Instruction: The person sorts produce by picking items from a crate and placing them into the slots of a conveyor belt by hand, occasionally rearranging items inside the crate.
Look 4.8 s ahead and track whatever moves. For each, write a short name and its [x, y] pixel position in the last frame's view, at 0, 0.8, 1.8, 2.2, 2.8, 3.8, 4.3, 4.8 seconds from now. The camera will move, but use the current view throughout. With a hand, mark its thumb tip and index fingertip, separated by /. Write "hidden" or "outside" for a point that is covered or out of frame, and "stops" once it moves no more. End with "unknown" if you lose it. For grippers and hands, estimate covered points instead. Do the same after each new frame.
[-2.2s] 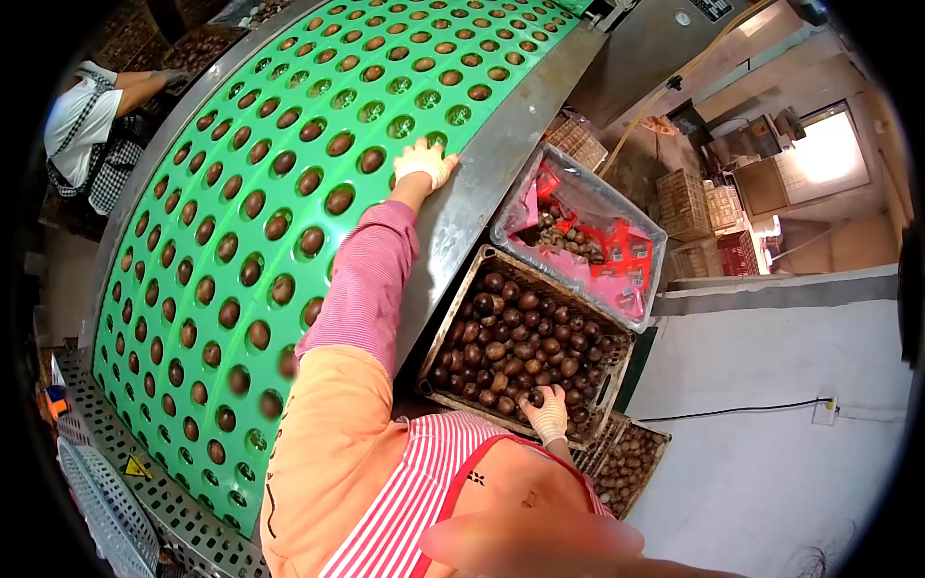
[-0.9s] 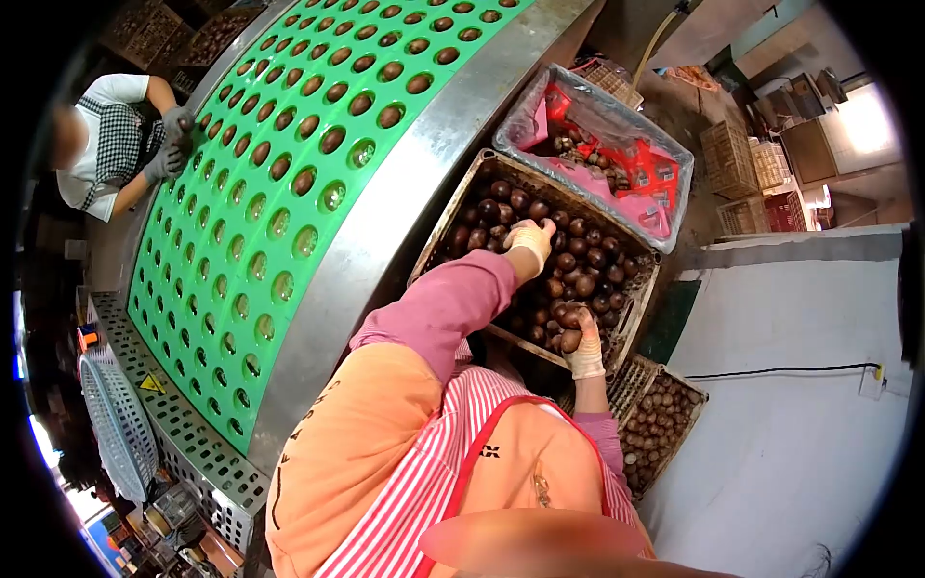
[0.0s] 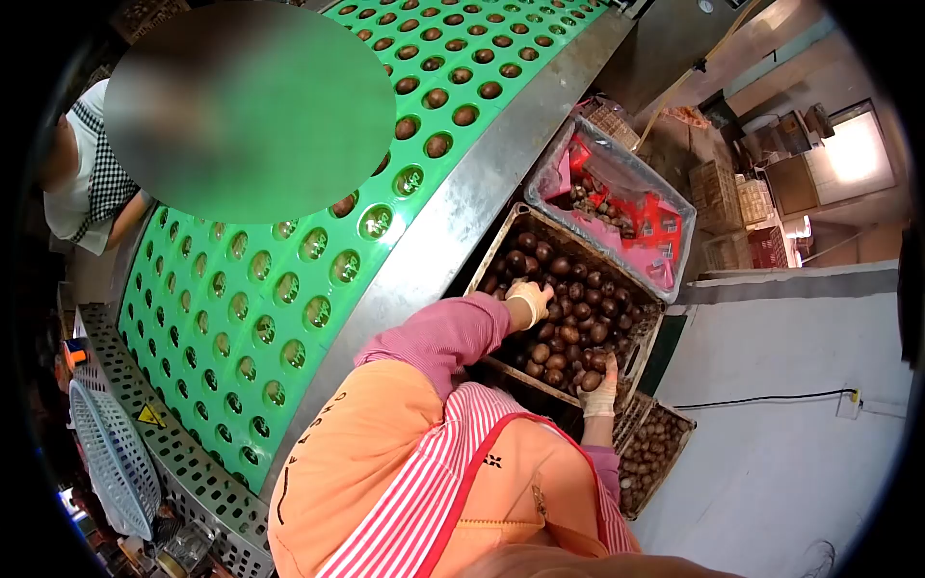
handful of dark passion fruits: [591, 371] [319, 235] [289, 150] [269, 127] hidden hidden hidden hidden
handful of dark passion fruits: [538, 301] [278, 303] [237, 253] [237, 246] [247, 235] hidden hidden hidden
handful of dark passion fruits: hidden hidden hidden hidden hidden [507, 237] [531, 275] [385, 191]
handful of dark passion fruits: hidden hidden hidden hidden hidden [620, 285] [600, 297] [588, 311]
left hand: [542, 314]/[544, 295] [296, 310]/[280, 293] [255, 250]/[241, 230] [246, 252]/[240, 235] [251, 236]/[246, 223] [542, 277]/[549, 256] [549, 303]/[543, 275] [409, 203]/[384, 192]
right hand: [616, 351]/[597, 348] [322, 261]/[312, 232] [285, 160]/[273, 142] [272, 137]/[260, 127] [307, 283]/[301, 267] [604, 284]/[623, 273] [588, 301]/[602, 284] [578, 309]/[592, 301]

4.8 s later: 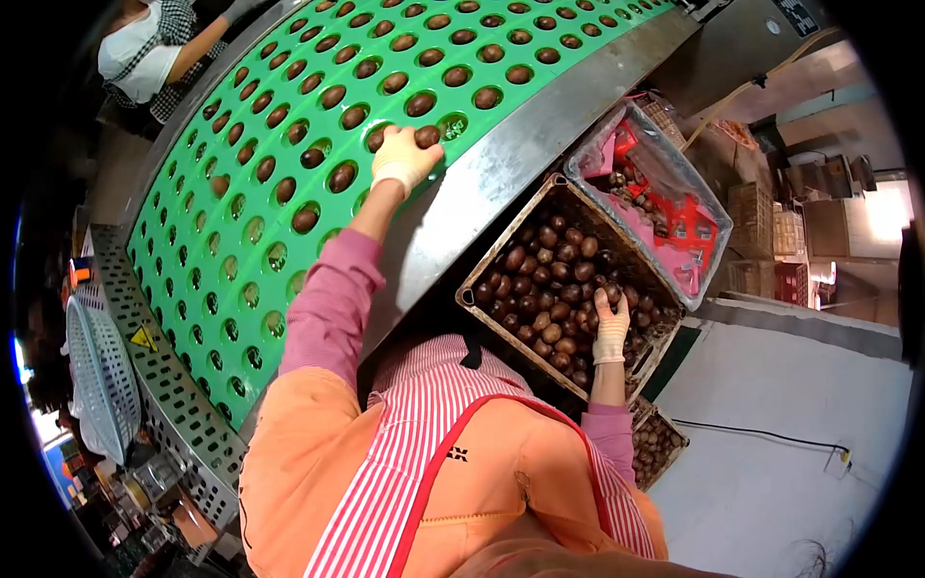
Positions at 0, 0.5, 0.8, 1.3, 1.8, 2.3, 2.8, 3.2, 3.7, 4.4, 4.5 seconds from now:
handful of dark passion fruits: [419, 139] [384, 189] [395, 220] [395, 220] hidden hidden hidden hidden hidden hidden hidden
handful of dark passion fruits: [608, 295] [552, 277] [344, 259] [293, 311] hidden hidden hidden hidden hidden hidden hidden
handful of dark passion fruits: hidden hidden hidden hidden hidden hidden hidden [538, 288] [537, 295] [525, 300] [519, 302]
handful of dark passion fruits: hidden hidden hidden hidden hidden hidden hidden [599, 331] [588, 333] [586, 357] [585, 365]
left hand: [441, 148]/[417, 134] [382, 199]/[381, 181] [345, 304]/[338, 286] [305, 367]/[295, 355] [273, 313]/[263, 298] [342, 244]/[326, 220] [543, 332]/[552, 295] [541, 330]/[550, 296] [538, 328]/[548, 304] [539, 324]/[537, 291] [535, 321]/[533, 285]
right hand: [599, 289]/[614, 285] [546, 281]/[548, 264] [347, 283]/[337, 242] [318, 318]/[290, 323] [292, 253]/[280, 241] [514, 301]/[516, 285] [582, 328]/[598, 307] [584, 342]/[597, 318] [580, 345]/[587, 321] [566, 351]/[572, 340] [561, 354]/[569, 344]

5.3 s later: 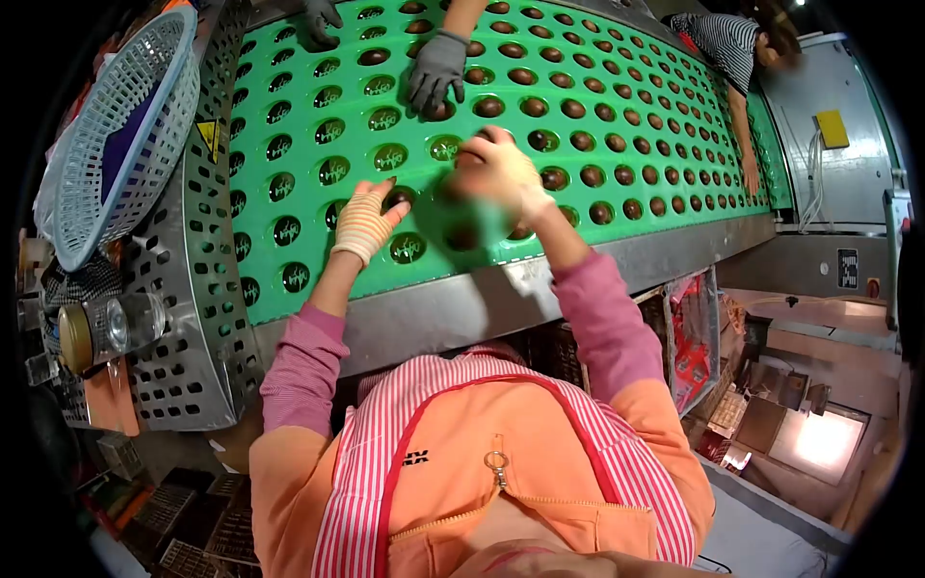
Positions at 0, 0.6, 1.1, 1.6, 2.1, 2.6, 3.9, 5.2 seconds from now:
handful of dark passion fruits: [392, 201] [374, 146] [361, 158] [404, 116] hidden hidden hidden hidden
handful of dark passion fruits: [473, 162] [383, 114] [385, 222] hidden hidden hidden hidden hidden
handful of dark passion fruits: hidden hidden hidden hidden hidden hidden [620, 329] [254, 205]
handful of dark passion fruits: hidden hidden hidden hidden hidden hidden [616, 364] [333, 208]
left hand: [403, 207]/[389, 182] [378, 146]/[376, 134] [374, 155]/[366, 145] [418, 121]/[417, 108] [428, 67]/[435, 53] [632, 351]/[648, 332] [616, 347]/[623, 340] [267, 198]/[245, 180]
right hand: [458, 187]/[463, 153] [372, 128]/[385, 111] [383, 241]/[375, 220] [548, 278]/[554, 267] [627, 414]/[632, 414] [633, 356]/[652, 348] [602, 369]/[614, 353] [344, 217]/[329, 205]

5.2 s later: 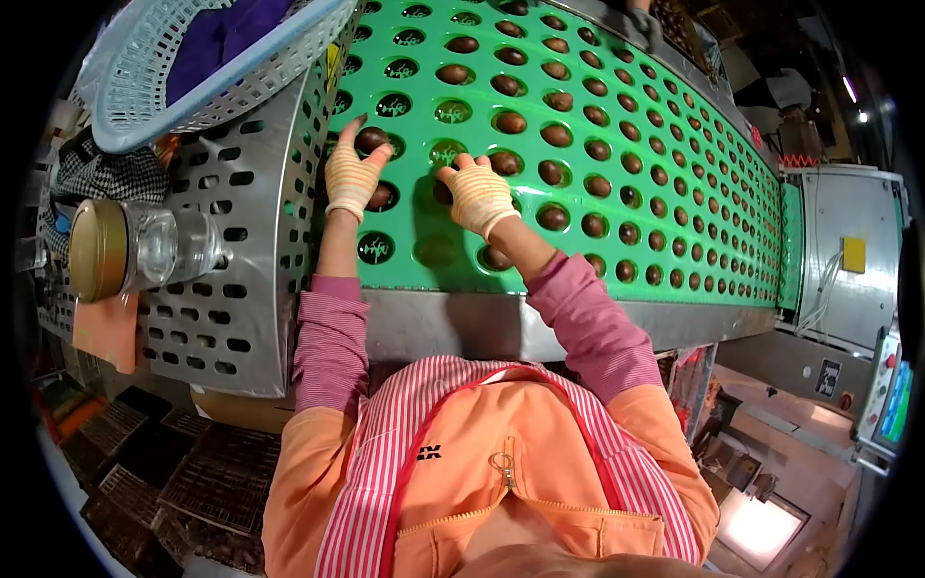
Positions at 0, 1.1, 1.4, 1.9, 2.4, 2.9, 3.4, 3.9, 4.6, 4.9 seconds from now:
handful of dark passion fruits: [367, 147] [446, 131] hidden hidden hidden hidden hidden hidden hidden hidden
handful of dark passion fruits: hidden hidden hidden hidden hidden [620, 422] [611, 420] [656, 369] [410, 257] hidden
handful of dark passion fruits: hidden hidden hidden hidden hidden [625, 444] [616, 446] [636, 456] [621, 391] [602, 330]
left hand: [388, 147]/[364, 117] [456, 151]/[462, 141] [470, 135]/[469, 117] [572, 181]/[580, 154] [621, 435]/[633, 419] [605, 435]/[620, 427] [597, 435]/[600, 422] [664, 386]/[661, 370] [426, 257]/[414, 231] [452, 241]/[450, 213]
right hand: [461, 199]/[446, 180] [581, 227]/[587, 215] [625, 313]/[626, 305] [627, 440]/[643, 440] [615, 447]/[630, 442] [613, 446]/[628, 436] [609, 445]/[618, 439] [658, 458]/[653, 440] [637, 402]/[632, 369] [598, 340]/[597, 304]

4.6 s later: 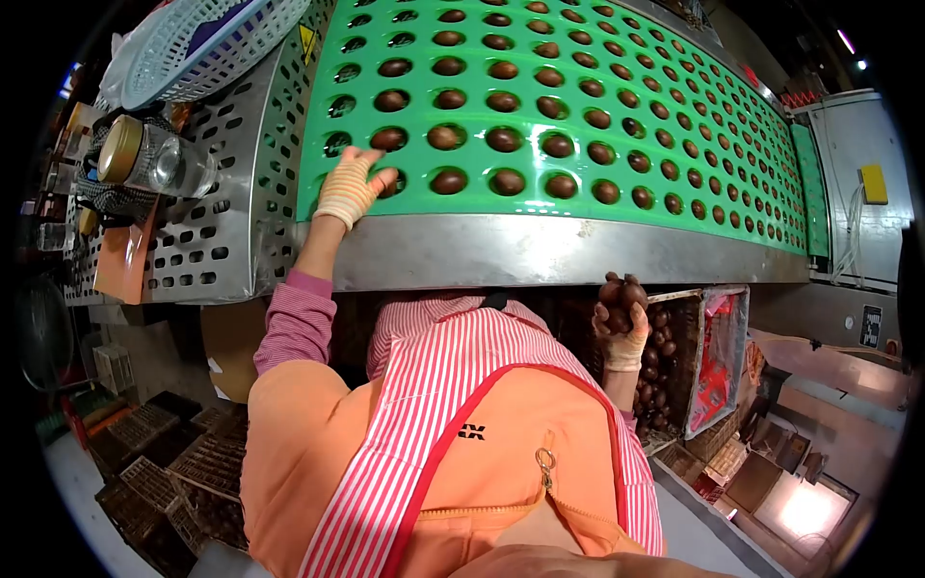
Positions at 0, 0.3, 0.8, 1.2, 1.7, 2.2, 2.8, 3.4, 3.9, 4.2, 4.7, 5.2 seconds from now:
handful of dark passion fruits: [620, 301] [572, 214] [529, 84] [577, 54] hidden hidden hidden hidden hidden hidden hidden hidden
handful of dark passion fruits: hidden hidden hidden hidden hidden hidden hidden [644, 305] [645, 322] [647, 325] [560, 136] [516, 74]
handful of dark passion fruits: hidden hidden hidden hidden hidden hidden hidden [654, 372] [639, 379] [635, 374] [683, 259] [593, 101]
left hand: [389, 173]/[379, 154] [415, 159]/[410, 135] [451, 204]/[451, 180] [467, 173]/[467, 154] [517, 180]/[521, 161] [639, 142]/[644, 123] [649, 333]/[662, 317] [634, 324]/[640, 309] [634, 333]/[630, 326] [638, 334]/[645, 331] [576, 151]/[567, 133] [535, 75]/[531, 62]
right hand: [639, 309]/[630, 276] [564, 219]/[564, 192] [531, 106]/[515, 89] [566, 59]/[576, 47] [638, 157]/[659, 156] [644, 269]/[664, 261] [655, 362]/[673, 360] [647, 365]/[657, 367] [629, 379]/[640, 373] [631, 371]/[641, 367] [676, 252]/[679, 242] [591, 109]/[579, 90]

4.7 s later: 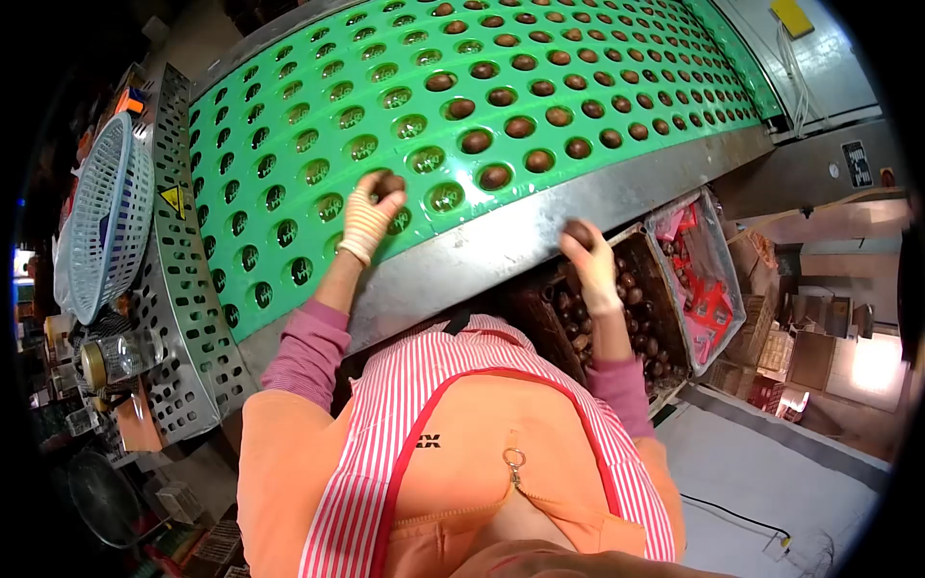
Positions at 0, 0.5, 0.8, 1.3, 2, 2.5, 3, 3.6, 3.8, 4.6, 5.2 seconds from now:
handful of dark passion fruits: [386, 188] [332, 146] [348, 137] [358, 144] hidden hidden hidden hidden hidden hidden hidden
handful of dark passion fruits: [577, 237] [416, 122] [398, 83] hidden hidden hidden hidden hidden hidden hidden hidden
handful of dark passion fruits: hidden hidden hidden hidden hidden [649, 273] [636, 295] [560, 285] [319, 258] [249, 199] [300, 143]
handful of dark passion fruits: hidden hidden hidden hidden hidden [657, 337] [644, 348] [604, 309] [494, 267] [292, 175] [341, 149]
left hand: [404, 196]/[396, 177] [347, 137]/[341, 123] [364, 138]/[362, 118] [363, 152]/[366, 139] [526, 142]/[526, 104] [629, 300]/[655, 292] [631, 321]/[641, 301] [575, 296]/[573, 280] [326, 256]/[327, 239] [259, 205]/[249, 186] [299, 147]/[301, 136]
right hand: [559, 237]/[568, 218] [417, 132]/[398, 119] [395, 91]/[379, 74] [448, 127]/[448, 116] [646, 325]/[668, 323] [646, 332]/[663, 330] [635, 345]/[649, 341] [632, 288]/[603, 277] [478, 265]/[481, 246] [298, 173]/[292, 144] [375, 136]/[377, 124]

